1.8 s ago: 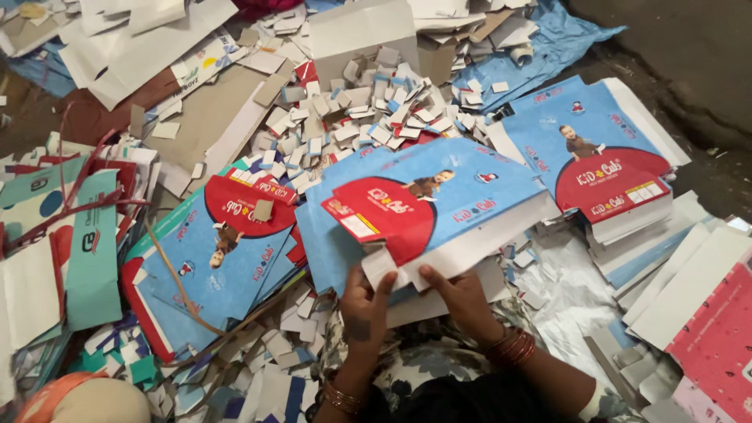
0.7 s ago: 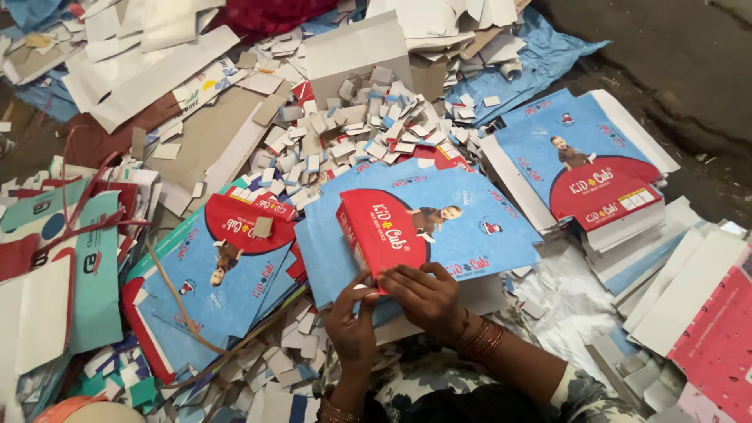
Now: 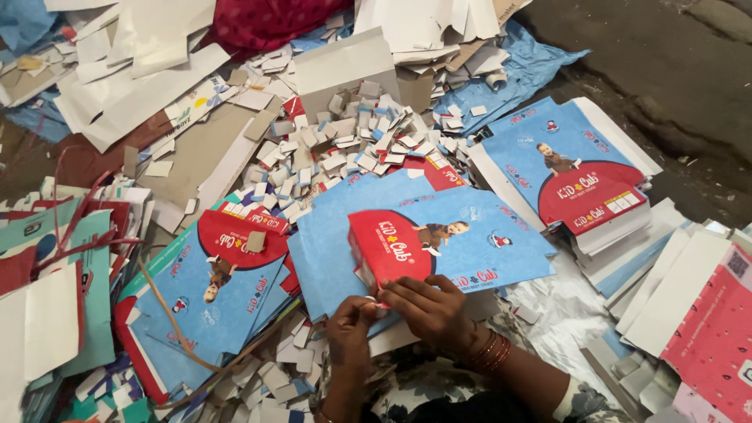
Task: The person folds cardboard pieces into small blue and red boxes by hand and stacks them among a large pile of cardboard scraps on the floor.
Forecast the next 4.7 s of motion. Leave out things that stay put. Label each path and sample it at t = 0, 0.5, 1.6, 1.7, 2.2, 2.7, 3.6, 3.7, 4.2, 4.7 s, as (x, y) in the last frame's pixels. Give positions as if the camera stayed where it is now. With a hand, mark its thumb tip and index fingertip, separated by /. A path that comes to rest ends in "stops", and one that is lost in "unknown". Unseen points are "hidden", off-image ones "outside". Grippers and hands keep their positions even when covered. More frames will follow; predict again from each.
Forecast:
blue and red Kid-n-Cub box lid with baby picture: (444, 241) (443, 245) (398, 230) (388, 232) (305, 206) (331, 229) (346, 234) (343, 234) (347, 242) (368, 282)
left hand: (373, 302)/(376, 305) (377, 338)/(373, 322) (362, 267)/(298, 247) (340, 262)/(285, 246) (308, 288)/(303, 277) (307, 285)/(280, 280) (305, 286)/(283, 267) (295, 281)/(271, 259) (305, 297)/(315, 277) (286, 329)/(285, 309)
right hand: (398, 297)/(383, 289) (403, 334)/(386, 317) (497, 185)/(493, 187) (494, 170)/(484, 170) (386, 287)/(372, 249) (399, 295)/(388, 292) (404, 262)/(403, 231) (409, 259)/(407, 222) (466, 197)/(462, 185) (495, 258)/(477, 228)

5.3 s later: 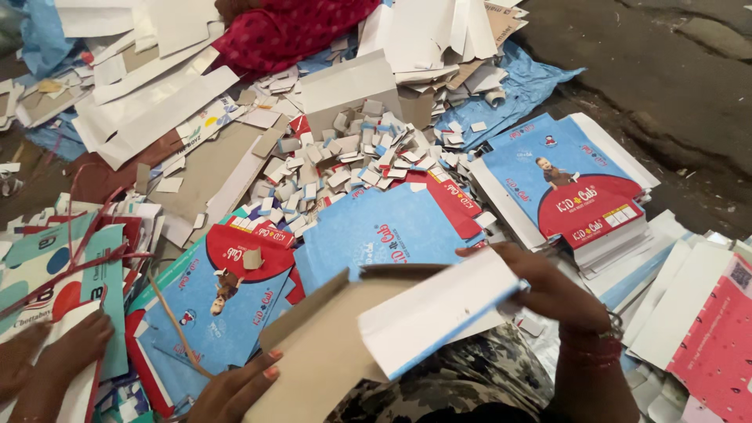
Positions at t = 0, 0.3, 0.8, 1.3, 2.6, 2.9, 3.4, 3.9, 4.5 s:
blue and red Kid-n-Cub box lid with baby picture: (364, 335) (356, 336) (274, 290) (362, 339) (395, 220) (398, 221) (389, 198) (338, 231) (395, 269)
left hand: (266, 400)/(266, 368) (253, 394)/(248, 366) (265, 403)/(268, 367) (218, 357)/(223, 335) (306, 358)/(300, 331) (345, 339)/(302, 301) (284, 341)/(276, 312) (319, 346)/(336, 332) (300, 345)/(281, 335)
right hand: (495, 284)/(475, 261) (485, 338)/(463, 282) (488, 271)/(480, 239) (497, 274)/(496, 254) (497, 252)/(505, 224) (505, 257)/(507, 237) (471, 265)/(468, 251) (415, 334)/(416, 336) (502, 273)/(472, 248)

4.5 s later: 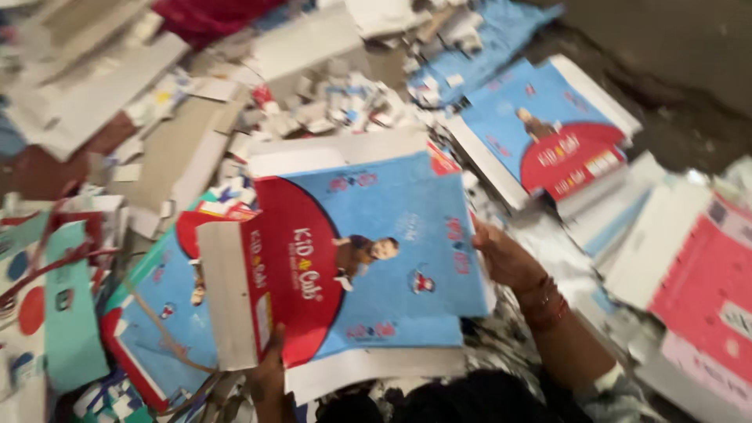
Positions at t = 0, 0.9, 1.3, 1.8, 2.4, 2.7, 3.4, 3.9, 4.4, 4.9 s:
blue and red Kid-n-Cub box lid with baby picture: (350, 261) (514, 130) (507, 148) (419, 192) stops
plain blue Kid-n-Cub box base: (334, 222) (334, 222) (334, 222) (312, 276) (262, 312) (346, 157) (333, 226) (322, 230) (251, 244) (277, 244)
left hand: (280, 331)/(259, 323) (291, 291)/(280, 277) (351, 314)/(331, 285) (304, 294)/(252, 285) (252, 339)/(241, 295) (239, 354)/(207, 298) (311, 298)/(304, 293) (258, 307)/(276, 297) (256, 319)/(275, 302) (368, 315)/(369, 299)
right hand: (476, 238)/(445, 213) (573, 160)/(591, 147) (599, 171)/(653, 178) (393, 327)/(376, 308) (397, 294)/(378, 271) (446, 202)/(468, 182) (427, 256)/(440, 207) (445, 239)/(437, 236) (435, 230)/(437, 204) (368, 301)/(359, 302)

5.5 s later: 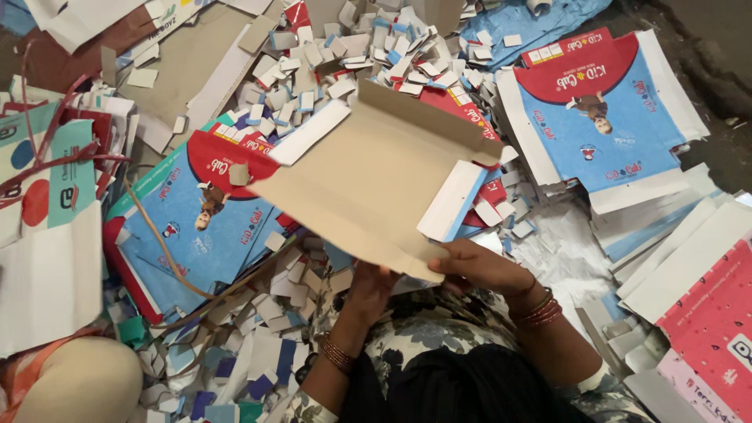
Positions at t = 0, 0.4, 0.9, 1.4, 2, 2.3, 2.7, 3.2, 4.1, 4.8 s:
plain blue Kid-n-Cub box base: (376, 176) (370, 175) (358, 204) (315, 208) (287, 193) (270, 226) (308, 267) (362, 215) (344, 223) (201, 215)
left hand: (383, 264)/(388, 235) (361, 247)/(366, 234) (408, 262)/(418, 250) (410, 265)/(403, 259) (394, 257)/(399, 270) (343, 255)/(351, 264) (351, 401)/(396, 362) (410, 272)/(416, 280) (387, 273)/(386, 266) (313, 265)/(298, 239)
right hand: (432, 261)/(436, 283) (449, 245)/(463, 217) (428, 273)/(415, 258) (419, 268)/(428, 280) (415, 302)/(407, 287) (475, 277)/(467, 269) (434, 250)/(432, 230) (422, 273)/(416, 255) (405, 310)/(417, 297) (445, 270)/(436, 210)

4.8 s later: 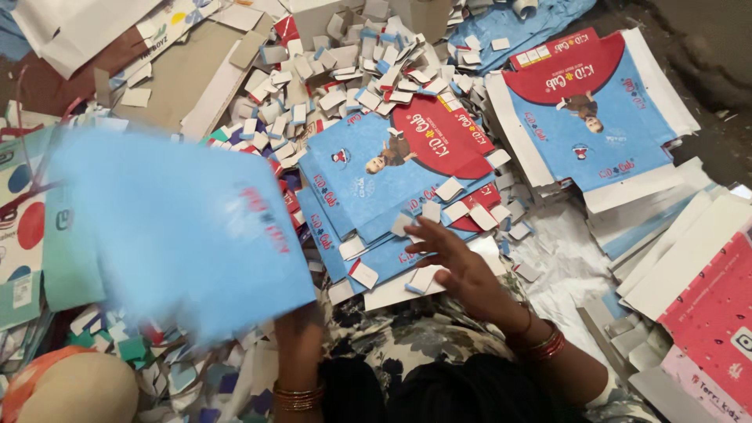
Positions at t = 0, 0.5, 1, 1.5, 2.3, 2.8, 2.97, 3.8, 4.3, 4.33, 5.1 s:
plain blue Kid-n-Cub box base: (188, 229) (332, 184) (328, 198) (330, 196) (334, 172) (327, 161) (328, 165) (355, 233) (449, 215) (496, 177) (387, 245)
left hand: (302, 275)/(287, 250) (306, 271)/(314, 252) (365, 257)/(401, 263) (357, 262)/(376, 263) (357, 279)/(374, 269) (329, 292)/(346, 295) (325, 304)/(332, 306) (274, 295)/(273, 288) (246, 277)/(247, 256) (239, 279)/(240, 260) (278, 273)/(308, 253)
right hand: (430, 277)/(421, 217) (430, 228)/(438, 202) (409, 259)/(401, 252) (418, 261)/(418, 249) (434, 214)/(448, 176) (490, 181)/(478, 189) (487, 182)/(478, 168) (473, 227)/(437, 218) (604, 199)/(558, 170) (642, 199)/(599, 164) (449, 337)/(421, 327)

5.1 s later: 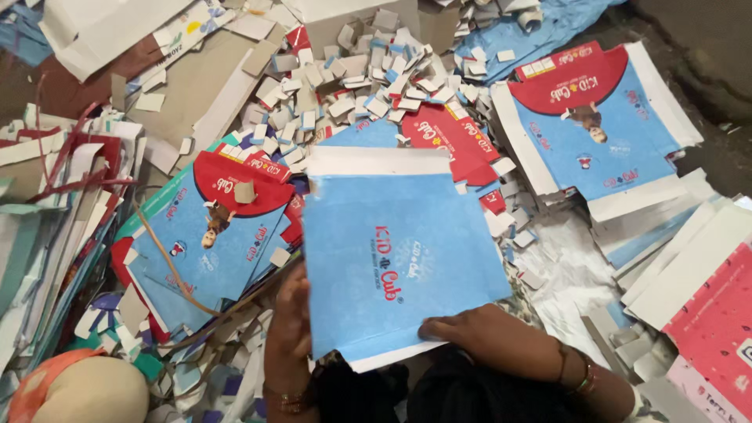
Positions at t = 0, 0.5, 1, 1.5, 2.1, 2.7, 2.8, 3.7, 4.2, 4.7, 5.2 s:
plain blue Kid-n-Cub box base: (399, 253) (395, 262) (403, 258) (402, 267) (613, 136) (596, 129) stops
blue and red Kid-n-Cub box lid with baby picture: (429, 141) (429, 141) (429, 141) (429, 141) (429, 141) (429, 141) (429, 141) (418, 176) (452, 232) (410, 225) (400, 243)
left hand: (291, 280)/(320, 261) (293, 292)/(273, 276) (273, 290)/(258, 274) (284, 296)/(275, 277) (271, 277)/(272, 261) (373, 275)/(330, 245) (375, 277)/(329, 245) (377, 274)/(338, 246) (338, 272)/(299, 237) (310, 273)/(305, 254) (285, 305)/(314, 264)
right hand: (458, 345)/(430, 335) (510, 229)/(515, 209) (590, 272)/(526, 232) (528, 245)/(529, 235) (650, 198)/(670, 188) (565, 153)/(590, 136) (505, 154)/(524, 135) (502, 167)/(516, 158) (575, 209)/(597, 207) (528, 233)/(524, 179) (543, 189)/(518, 172)

